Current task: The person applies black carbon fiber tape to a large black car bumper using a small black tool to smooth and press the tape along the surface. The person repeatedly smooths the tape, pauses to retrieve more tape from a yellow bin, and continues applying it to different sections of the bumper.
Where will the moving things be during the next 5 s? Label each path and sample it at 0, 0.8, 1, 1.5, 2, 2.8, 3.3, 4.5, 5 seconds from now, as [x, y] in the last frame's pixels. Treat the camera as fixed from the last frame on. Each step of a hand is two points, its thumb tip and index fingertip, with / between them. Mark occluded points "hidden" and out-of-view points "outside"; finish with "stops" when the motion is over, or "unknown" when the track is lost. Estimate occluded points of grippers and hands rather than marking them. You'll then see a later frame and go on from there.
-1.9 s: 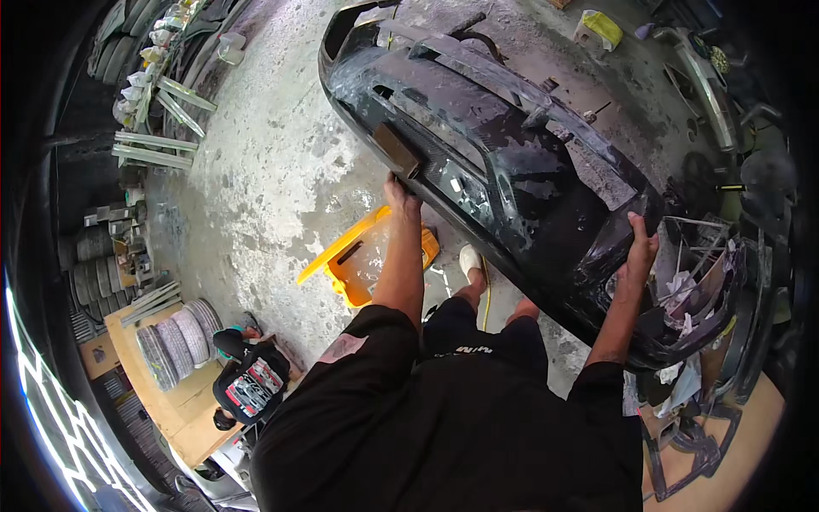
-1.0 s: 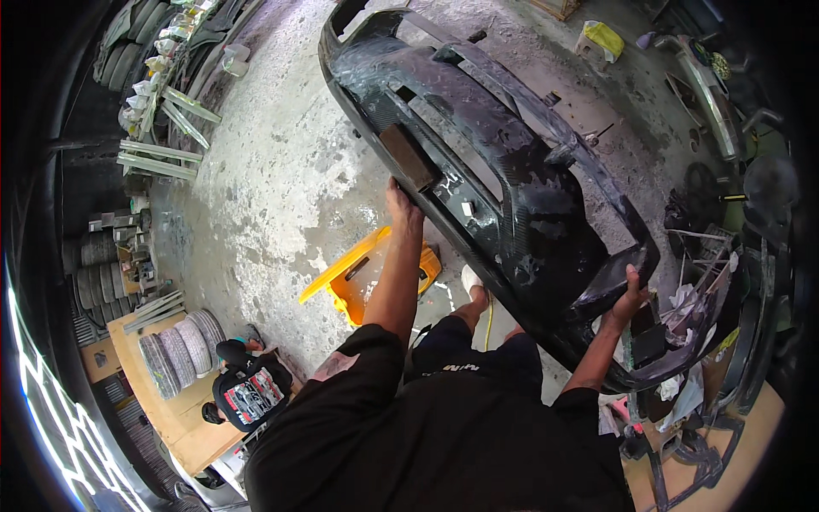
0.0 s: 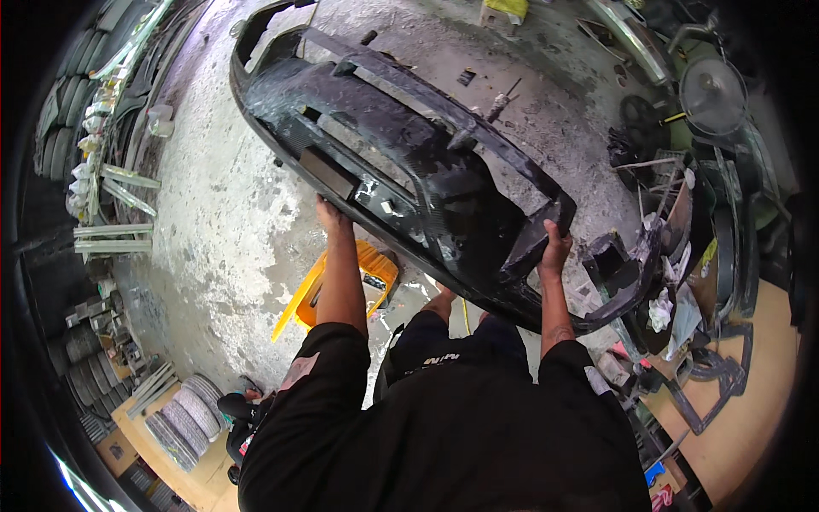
large black carbon fiber car bumper: [433, 166] [425, 170] [436, 178] [442, 188] stops
small black sanding block: hidden hidden hidden [338, 277] [387, 268] [503, 247] [511, 256] [503, 242] [513, 253]
left hand: [318, 191]/[327, 177] [305, 181]/[314, 170] [307, 185]/[315, 176] [338, 284]/[337, 279] [365, 295]/[365, 298] [502, 260]/[496, 243] [512, 268]/[512, 254] [503, 251]/[501, 242] [516, 268]/[513, 257]
right hand: [549, 221]/[548, 217] [534, 206]/[536, 205] [537, 215]/[537, 215] [554, 157]/[560, 153] [504, 154]/[520, 149] [494, 164]/[483, 152] [493, 168]/[507, 143] [502, 164]/[490, 159] [510, 160]/[491, 156]

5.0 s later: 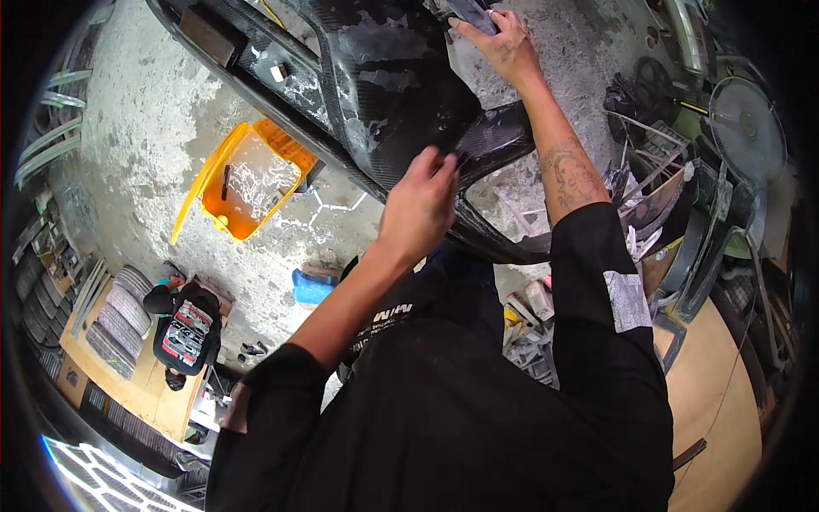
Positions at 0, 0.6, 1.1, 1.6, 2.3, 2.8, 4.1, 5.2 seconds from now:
small black sanding block: [453, 159] [434, 177] [462, 123] [442, 165] [452, 147] [479, 108] [478, 133] [491, 94]
left hand: [454, 180]/[453, 164] [441, 188]/[444, 169] [458, 142]/[460, 130] [452, 169]/[449, 165] [453, 161]/[456, 155] [483, 122]/[479, 122] [479, 155]/[478, 150] [489, 109]/[486, 108]
right hand: [482, 35]/[455, 23] [469, 33]/[452, 19] [458, 34]/[441, 21] [459, 39]/[449, 20] [455, 30]/[456, 10] [454, 44]/[455, 13] [445, 37]/[479, 11] [438, 31]/[472, 6]

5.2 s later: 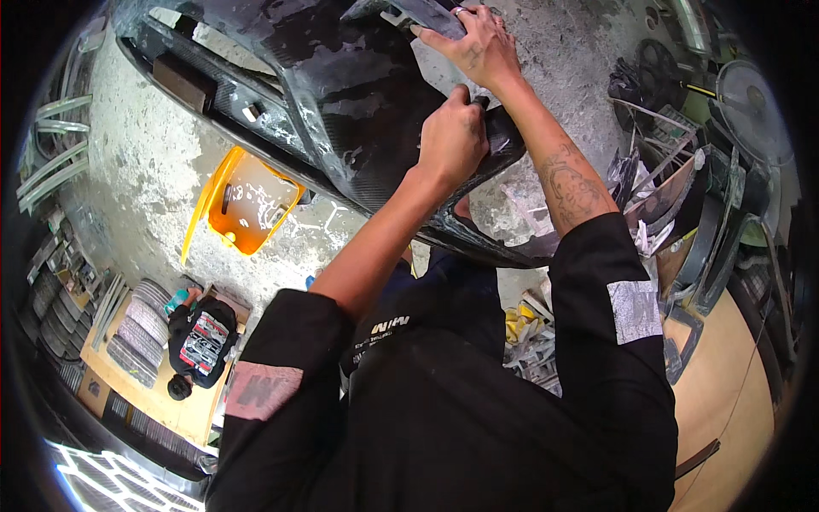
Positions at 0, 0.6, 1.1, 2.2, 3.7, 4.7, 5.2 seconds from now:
small black sanding block: [480, 104] [482, 102] [488, 146] [478, 118] [468, 121] [479, 107] [452, 171]
left hand: [478, 121]/[475, 119] [487, 133]/[486, 129] [491, 155]/[493, 151] [481, 131]/[478, 128] [471, 135]/[470, 131] [479, 128]/[479, 118] [455, 194]/[456, 184]
right hand: [421, 40]/[459, 8] [424, 42]/[460, 9] [426, 47]/[458, 13] [432, 56]/[462, 13] [424, 46]/[460, 13] [428, 40]/[463, 10] [434, 38]/[475, 10]

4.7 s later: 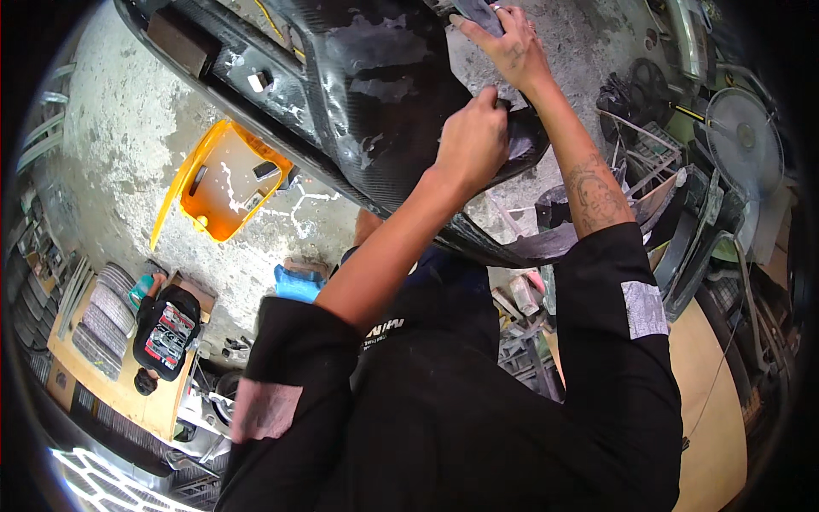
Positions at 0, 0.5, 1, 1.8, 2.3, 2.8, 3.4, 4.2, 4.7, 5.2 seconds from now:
small black sanding block: [502, 106] [472, 168] [511, 108] [471, 161] [497, 113] [458, 172] [500, 106] [485, 127] [409, 154] [262, 163]
left hand: [499, 128]/[500, 117] [473, 193]/[475, 182] [504, 137]/[509, 122] [470, 180]/[467, 181] [495, 130]/[495, 128] [456, 195]/[458, 177] [495, 125]/[494, 121] [481, 156]/[483, 144] [405, 171]/[406, 154] [222, 172]/[216, 168]
right hand: [456, 29]/[494, 6] [465, 29]/[508, 9] [453, 24]/[492, 3] [463, 30]/[504, 9] [470, 33]/[479, 2] [492, 36]/[461, 21] [453, 25]/[484, 3] [488, 39]/[457, 24] [471, 29]/[468, 7] [542, 4]/outside

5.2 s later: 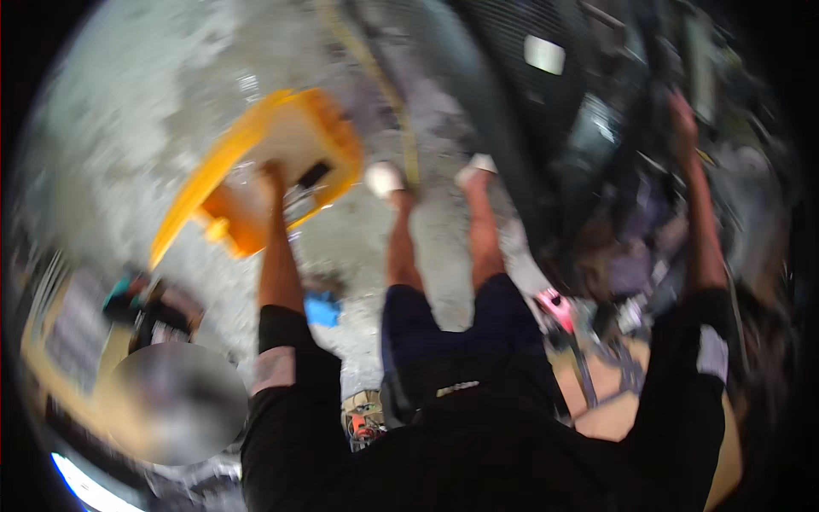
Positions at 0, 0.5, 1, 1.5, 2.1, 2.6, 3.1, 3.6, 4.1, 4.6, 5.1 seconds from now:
small black sanding block: [444, 169] [291, 159] [614, 239] [628, 210] [609, 246] [631, 213] [632, 219] [635, 234] [669, 201] [658, 216] [673, 184]
left hand: [275, 168]/[269, 161] [295, 173]/[284, 157] [597, 265]/[620, 235] [614, 230]/[633, 210] [598, 268]/[616, 248] [614, 242]/[633, 219] [618, 241]/[643, 218] [636, 246]/[645, 235] [661, 219]/[674, 210] [655, 229]/[668, 219] [667, 207]/[676, 197]
right hand: [669, 95]/[662, 78] [654, 114]/[642, 98] [622, 96]/[617, 76] [629, 100]/[615, 78] [636, 102]/[624, 80] [619, 79]/[618, 59] [624, 98]/[635, 78] [629, 96]/[642, 75] [635, 100]/[639, 74] [637, 105]/[643, 82] [632, 103]/[634, 75]

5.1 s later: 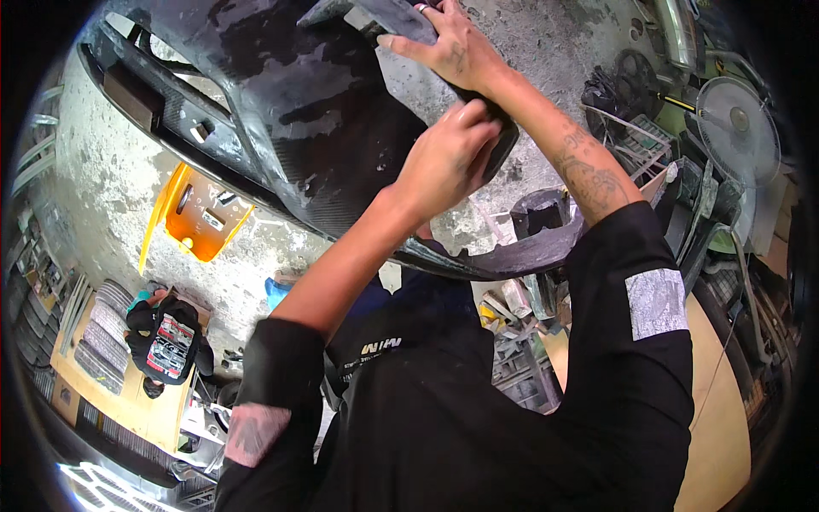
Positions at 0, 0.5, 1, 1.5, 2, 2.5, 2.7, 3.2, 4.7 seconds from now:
small black sanding block: [490, 113] [461, 171] [495, 114] [483, 148] [484, 132] [494, 114] [462, 161] [491, 115] [453, 149]
left hand: [489, 147]/[501, 129] [473, 180]/[489, 160] [496, 144]/[501, 133] [473, 178]/[487, 164] [478, 161]/[498, 141] [494, 139]/[505, 127] [463, 185]/[478, 166] [476, 153]/[495, 133] [453, 178]/[461, 169]

